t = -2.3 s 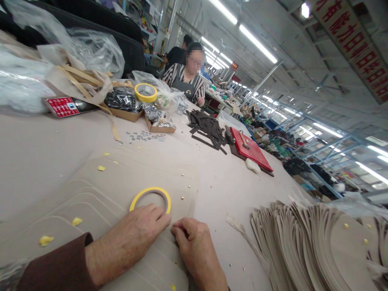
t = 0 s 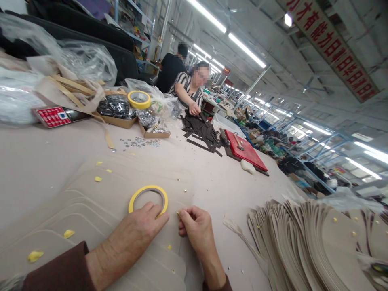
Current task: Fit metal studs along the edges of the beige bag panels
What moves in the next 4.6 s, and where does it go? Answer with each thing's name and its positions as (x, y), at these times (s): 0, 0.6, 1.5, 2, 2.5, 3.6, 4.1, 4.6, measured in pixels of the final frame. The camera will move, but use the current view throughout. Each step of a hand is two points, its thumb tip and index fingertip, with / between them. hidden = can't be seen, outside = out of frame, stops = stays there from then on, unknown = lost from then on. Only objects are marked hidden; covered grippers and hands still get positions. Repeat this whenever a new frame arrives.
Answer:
thin yellow tape roll: (148, 203) (147, 203) (154, 200) (166, 206) (157, 206) (150, 197) (150, 201) (157, 204)
left hand: (149, 221)/(158, 226) (150, 220)/(159, 224) (161, 211)/(173, 207) (173, 239)/(175, 228) (177, 231)/(173, 231) (153, 215)/(161, 219) (154, 217)/(162, 222) (167, 220)/(178, 208)
right hand: (181, 211)/(178, 218) (183, 210)/(183, 208) (179, 218)/(173, 215) unknown

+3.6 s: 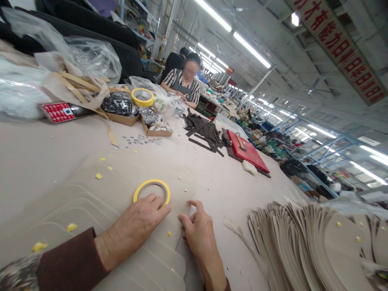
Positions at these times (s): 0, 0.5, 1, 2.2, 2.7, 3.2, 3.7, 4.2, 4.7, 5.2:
thin yellow tape roll: (152, 195) (151, 199) (158, 201) (151, 191) (149, 193) (149, 195) (154, 193) (158, 197) (148, 191) (144, 184)
left hand: (154, 213)/(162, 216) (154, 214)/(162, 220) (168, 217)/(179, 206) (152, 206)/(161, 209) (152, 208)/(161, 211) (151, 208)/(160, 213) (163, 205)/(176, 198) (163, 211)/(172, 214) (156, 204)/(161, 213) (147, 200)/(155, 204)
right hand: (184, 215)/(185, 207) (183, 216)/(178, 220) (181, 221)/(176, 217) (187, 201)/(186, 207) (185, 201)/(183, 201) (185, 203)/(180, 206) (181, 209)/(176, 207) (179, 213)/(170, 216) (168, 203)/(166, 209) (175, 202)/(173, 210)

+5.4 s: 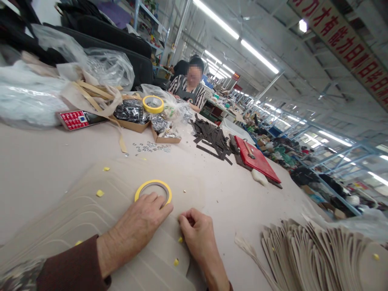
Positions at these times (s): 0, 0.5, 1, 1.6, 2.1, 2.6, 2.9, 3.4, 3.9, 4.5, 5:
thin yellow tape roll: (153, 196) (152, 197) (159, 200) (164, 204) (160, 203) (156, 200) (155, 200) (154, 202) (154, 193) (161, 200) (162, 201)
left hand: (158, 213)/(164, 217) (153, 213)/(164, 217) (159, 216)/(169, 224) (171, 217)/(183, 210) (168, 214)/(173, 225) (159, 217)/(167, 223) (157, 219)/(166, 224) (155, 219)/(167, 223) (157, 209)/(164, 213) (169, 216)/(183, 209) (172, 213)/(177, 218)
right hand: (184, 217)/(180, 226) (186, 221)/(181, 224) (182, 235)/(177, 241) (181, 222)/(173, 222) (182, 217)/(178, 222) (187, 205)/(185, 212) (188, 205)/(184, 211) (188, 208)/(183, 210) (181, 225)/(178, 227) (184, 219)/(179, 213) (185, 219)/(177, 220)

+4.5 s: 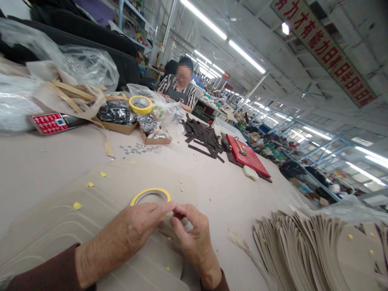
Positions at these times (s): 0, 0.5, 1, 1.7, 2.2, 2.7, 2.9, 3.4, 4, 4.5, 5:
left hand: (159, 219)/(174, 210) (162, 216)/(168, 220) (158, 219)/(163, 230) (154, 220)/(160, 225) (148, 219)/(160, 224) (156, 218)/(172, 224) (162, 222)/(180, 210) (164, 218)/(166, 228) (150, 220)/(159, 224) (150, 221)/(159, 227) (148, 220)/(159, 224)
right hand: (176, 220)/(170, 214) (177, 220)/(168, 222) (186, 211)/(186, 216) (183, 215)/(182, 225) (183, 219)/(180, 224) (180, 233)/(175, 240) (182, 221)/(175, 217) (180, 223)/(172, 226) (189, 201)/(186, 208) (185, 207)/(181, 213) (185, 210)/(180, 211)

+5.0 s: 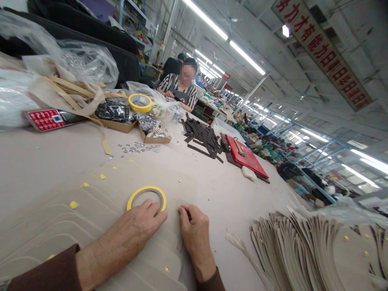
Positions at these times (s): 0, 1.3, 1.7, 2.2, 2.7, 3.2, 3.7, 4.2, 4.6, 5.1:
thin yellow tape roll: (146, 203) (151, 201) (146, 199) (148, 201) (147, 201) (152, 203) (154, 204) (166, 192) (155, 197) (155, 196)
left hand: (146, 220)/(157, 224) (160, 216)/(165, 225) (150, 217)/(157, 220) (152, 221)/(158, 224) (147, 217)/(158, 220) (154, 217)/(164, 225) (162, 219)/(171, 214) (173, 204)/(175, 217) (156, 214)/(165, 219) (162, 208)/(169, 211)
right hand: (184, 210)/(179, 211) (174, 219)/(168, 222) (187, 206)/(185, 211) (182, 208)/(179, 211) (182, 209)/(177, 212) (182, 220)/(175, 223) (175, 220)/(166, 223) (189, 202)/(186, 207) (183, 203)/(181, 206) (183, 204)/(182, 208)

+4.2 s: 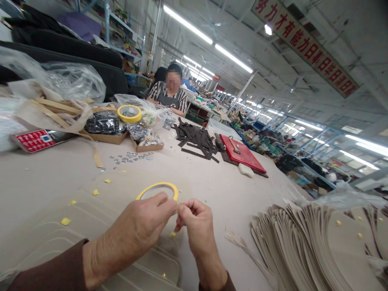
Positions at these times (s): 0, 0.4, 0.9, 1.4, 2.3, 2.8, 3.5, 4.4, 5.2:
thin yellow tape roll: (157, 199) (150, 205) (149, 204) (148, 207) (149, 207) (152, 202) stops
left hand: (164, 209)/(167, 222) (152, 222)/(161, 226) (157, 215)/(165, 218) (153, 223)/(161, 228) (155, 221)/(161, 227) (162, 215)/(172, 213) (163, 217)/(169, 225) (155, 217)/(163, 221) (154, 221)/(163, 226)
right hand: (180, 206)/(179, 211) (178, 207)/(177, 211) (178, 209)/(177, 213) (178, 212)/(176, 218) (176, 215)/(171, 218) (174, 223)/(174, 228) (179, 222)/(170, 224) (183, 211)/(183, 220) (182, 218)/(179, 224)

